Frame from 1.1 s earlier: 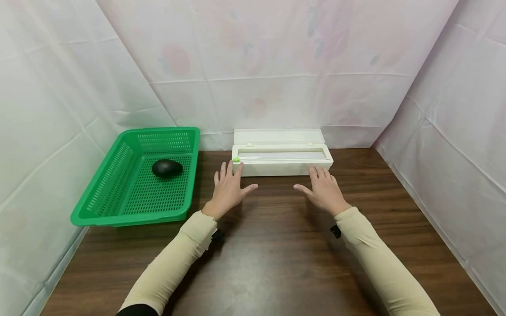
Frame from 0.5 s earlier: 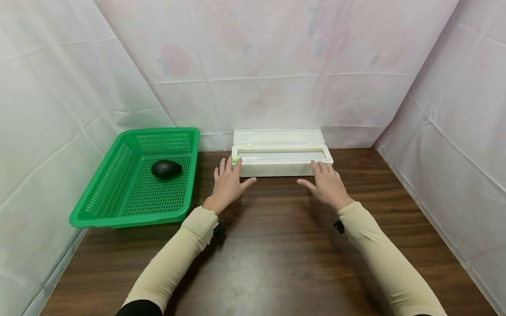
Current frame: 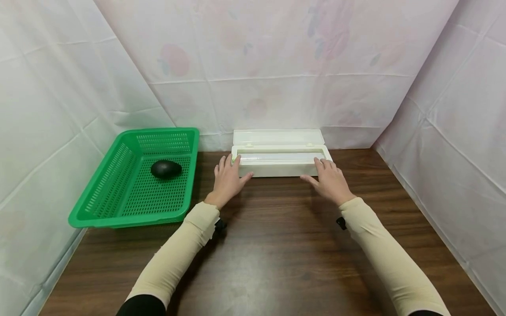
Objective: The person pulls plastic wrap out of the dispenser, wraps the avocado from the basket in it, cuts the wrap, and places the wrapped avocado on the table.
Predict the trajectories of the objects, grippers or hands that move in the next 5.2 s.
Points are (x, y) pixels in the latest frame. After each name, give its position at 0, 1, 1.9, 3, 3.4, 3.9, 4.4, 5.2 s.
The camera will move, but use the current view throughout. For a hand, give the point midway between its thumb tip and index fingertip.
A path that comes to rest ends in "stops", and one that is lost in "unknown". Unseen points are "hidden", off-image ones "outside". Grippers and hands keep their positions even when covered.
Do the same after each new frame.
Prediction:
left hand: (240, 164) (235, 157) (236, 155) (237, 155) (236, 152) stops
right hand: (303, 167) (309, 160) (312, 157) (315, 157) (312, 156) (299, 155) (309, 154) (313, 152)

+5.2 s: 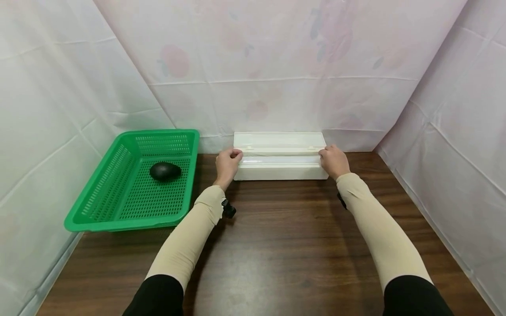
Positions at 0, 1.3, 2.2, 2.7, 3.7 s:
right hand: (315, 155) (318, 157) (319, 153) (320, 152) (324, 147)

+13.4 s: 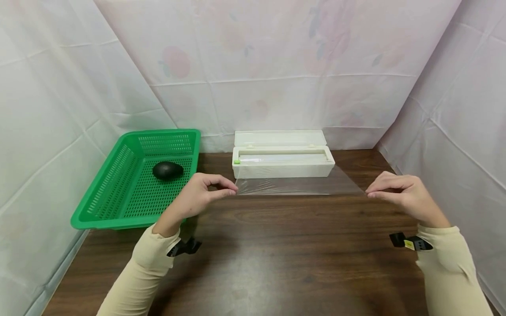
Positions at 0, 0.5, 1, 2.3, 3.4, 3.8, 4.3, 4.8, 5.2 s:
clear plastic wrap: (293, 177) (293, 187) (292, 194) (288, 201) stops
left hand: (228, 194) (230, 210) (234, 224) (236, 241) (238, 246) stops
right hand: (365, 196) (361, 211) (354, 224) (336, 240) (332, 245) (333, 244) stops

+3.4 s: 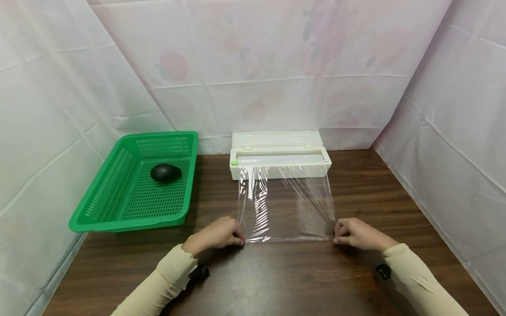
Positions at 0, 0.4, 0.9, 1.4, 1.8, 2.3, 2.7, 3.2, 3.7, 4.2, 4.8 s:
left hand: (236, 246) (238, 244) (237, 246) (237, 245) (236, 245) (236, 246) (235, 240) (233, 227) (230, 212) (225, 198) (210, 180)

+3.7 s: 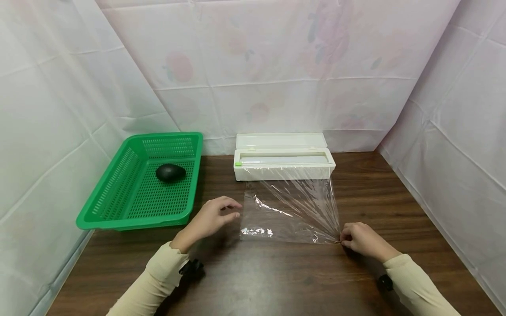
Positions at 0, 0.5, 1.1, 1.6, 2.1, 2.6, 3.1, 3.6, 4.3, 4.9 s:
left hand: (233, 213) (229, 198) (213, 181) (203, 170) (193, 160) (185, 156) (177, 152) (166, 149) (159, 147) (156, 144)

